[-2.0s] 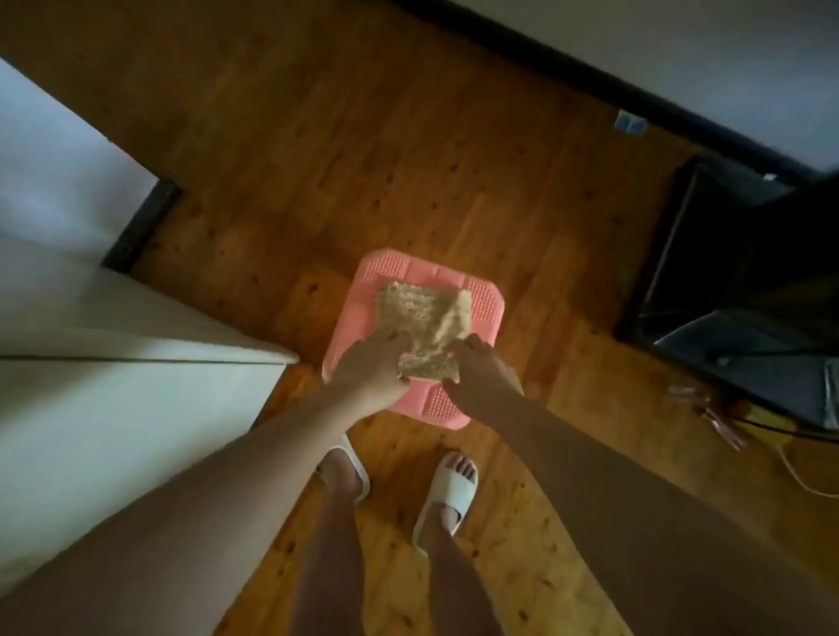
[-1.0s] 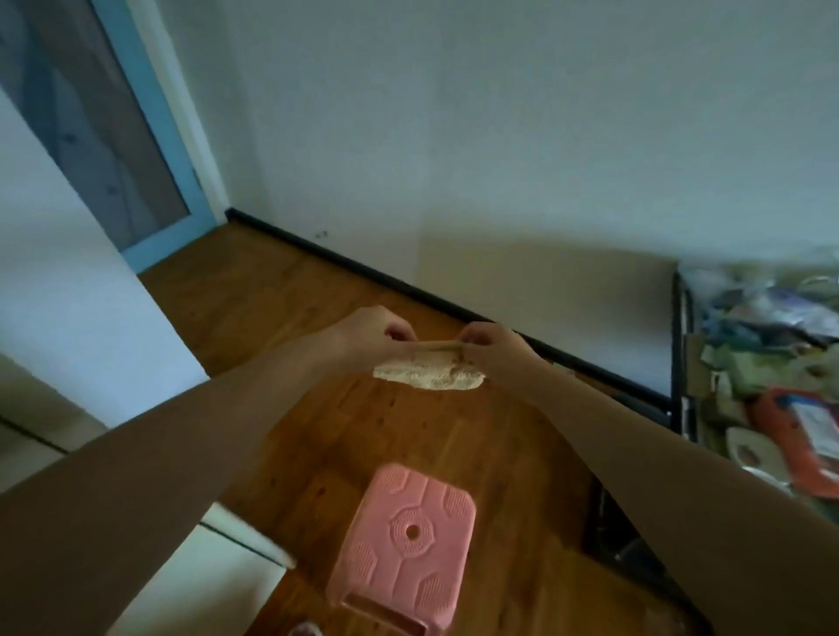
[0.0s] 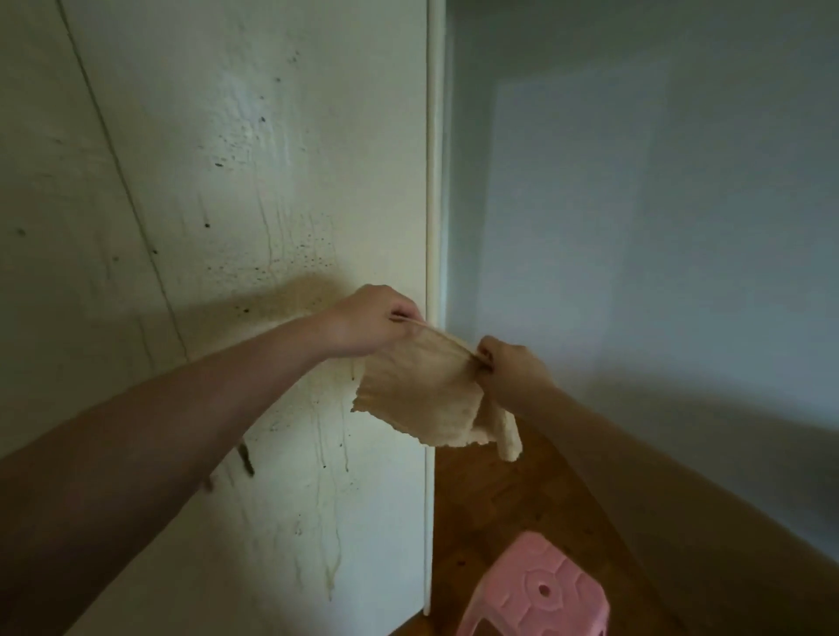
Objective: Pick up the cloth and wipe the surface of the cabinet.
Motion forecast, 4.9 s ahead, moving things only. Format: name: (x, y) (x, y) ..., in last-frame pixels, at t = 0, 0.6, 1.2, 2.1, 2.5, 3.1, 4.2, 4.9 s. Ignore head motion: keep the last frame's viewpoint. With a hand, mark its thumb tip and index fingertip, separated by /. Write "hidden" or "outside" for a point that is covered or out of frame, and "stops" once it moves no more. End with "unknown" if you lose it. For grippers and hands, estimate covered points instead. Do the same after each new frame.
beige cleaning cloth: (433, 391) (55, 370) outside (28, 175) (36, 170) outside outside outside
left hand: (420, 329)/(423, 341) outside outside outside (27, 165)/outside outside unknown
right hand: (484, 366)/(480, 366) (218, 283)/(195, 290) (141, 228)/(131, 213) (113, 116)/(127, 113) (89, 144)/(123, 85) outside unknown

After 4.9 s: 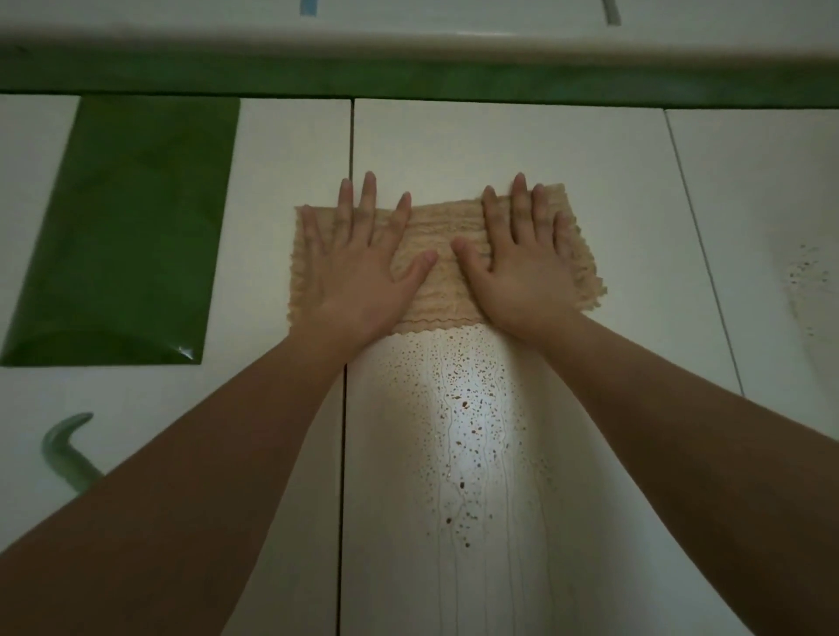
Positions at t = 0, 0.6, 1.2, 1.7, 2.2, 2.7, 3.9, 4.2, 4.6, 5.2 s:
beige cleaning cloth: (443, 265) (498, 635) (465, 519) (485, 238) (544, 159) (603, 208) outside (517, 479) (565, 354) (748, 197)
left hand: (432, 249)/(402, 188) outside/(436, 541) (432, 508)/(403, 429) (482, 220)/(441, 162) (549, 140)/(509, 90) (617, 204)/(590, 145) outside/(575, 572) (481, 481)/(476, 407) (549, 360)/(527, 299) (782, 196)/(730, 142)
right hand: (462, 237)/(494, 186) (526, 600)/(561, 511) (490, 478)/(515, 401) (511, 202)/(530, 149) (578, 131)/(594, 88) (640, 186)/(665, 140) (667, 632)/(689, 552) (556, 450)/(585, 381) (606, 320)/(612, 259) (789, 170)/(791, 120)

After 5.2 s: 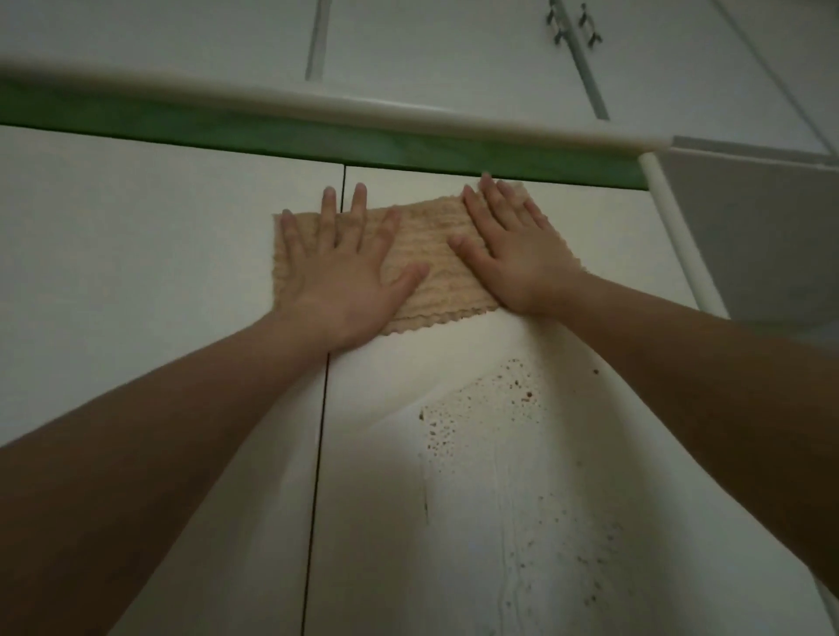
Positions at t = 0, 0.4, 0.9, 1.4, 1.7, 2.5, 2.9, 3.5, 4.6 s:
beige cleaning cloth: (422, 262) (512, 224) (586, 283) (481, 398) (388, 512) outside outside (559, 382) outside
left hand: (424, 262)/(391, 201) (518, 219)/(486, 169) (603, 282)/(578, 221) (478, 405)/(468, 318) (370, 532)/(378, 420) outside outside/(612, 567) (549, 392)/(521, 313) outside
right hand: (455, 235)/(470, 185) (543, 200)/(559, 161) (631, 269)/(653, 230) (538, 381)/(579, 326) (461, 501)/(513, 426) outside (720, 633)/(736, 533) (598, 355)/(616, 292) outside

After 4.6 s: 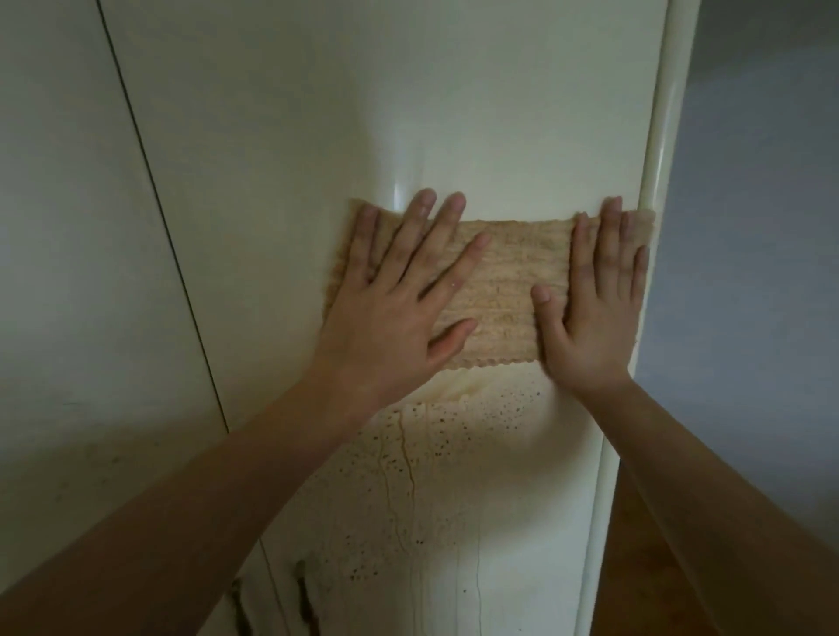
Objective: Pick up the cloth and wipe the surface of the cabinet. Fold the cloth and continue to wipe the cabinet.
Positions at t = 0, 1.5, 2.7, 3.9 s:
beige cleaning cloth: (489, 292) (200, 499) outside hidden
left hand: (474, 315)/(477, 228) (140, 511)/(136, 447) outside unknown
right hand: (548, 278)/(594, 214) (267, 473)/(283, 405) (3, 595)/outside unknown

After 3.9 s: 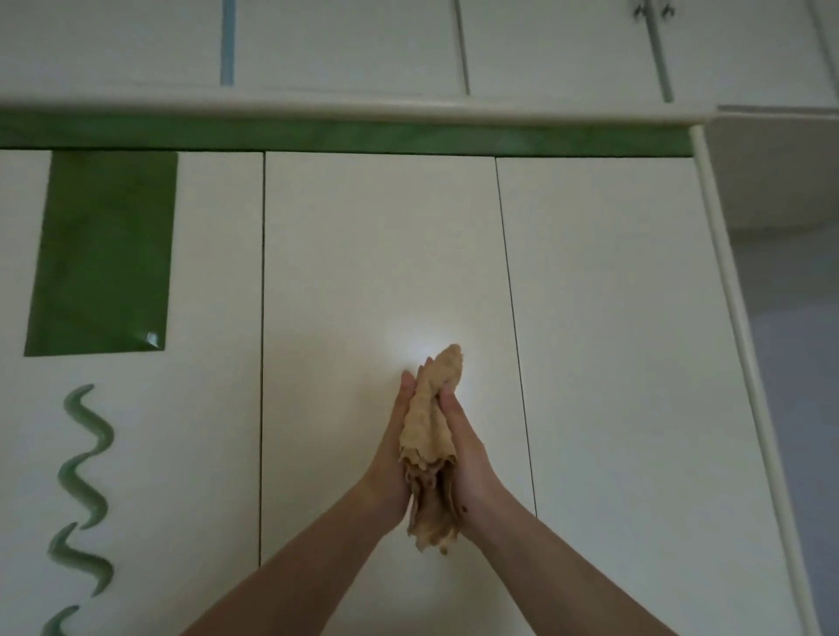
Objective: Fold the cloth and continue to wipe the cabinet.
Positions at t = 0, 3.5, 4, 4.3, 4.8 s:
beige cleaning cloth: (431, 446) (458, 329) (467, 229) (388, 190) (374, 246)
left hand: (430, 373)/(448, 365) (459, 293)/(468, 280) (317, 269)/(329, 267) (267, 251)/(277, 256) (233, 275)/(246, 285)

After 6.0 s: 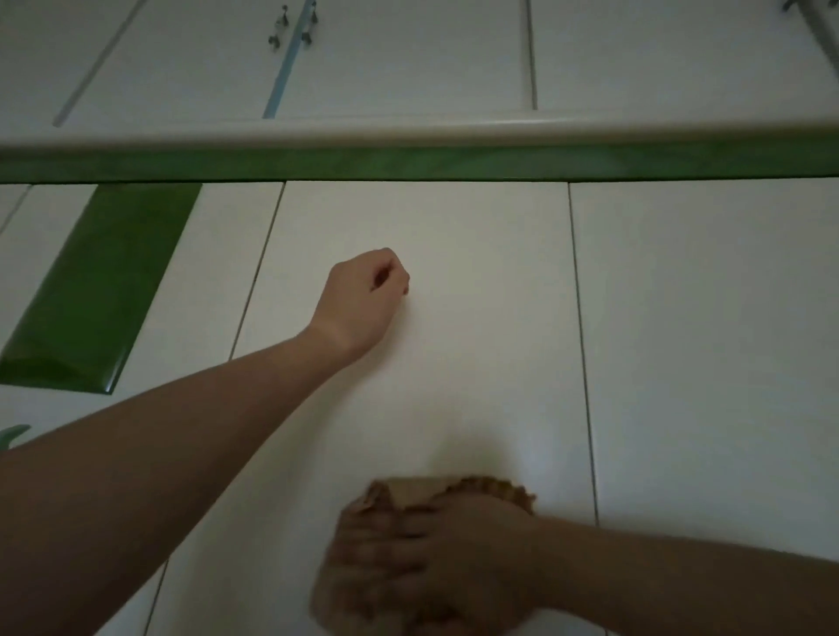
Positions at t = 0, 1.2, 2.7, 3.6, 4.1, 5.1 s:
beige cleaning cloth: (417, 557) (679, 284) outside outside outside outside
left hand: (393, 272)/(401, 293) (626, 254)/(628, 262) (711, 377)/(740, 385) (757, 615)/(789, 627) outside outside
right hand: (405, 371)/(389, 362) (634, 282)/(619, 232) outside outside outside/(838, 579) outside

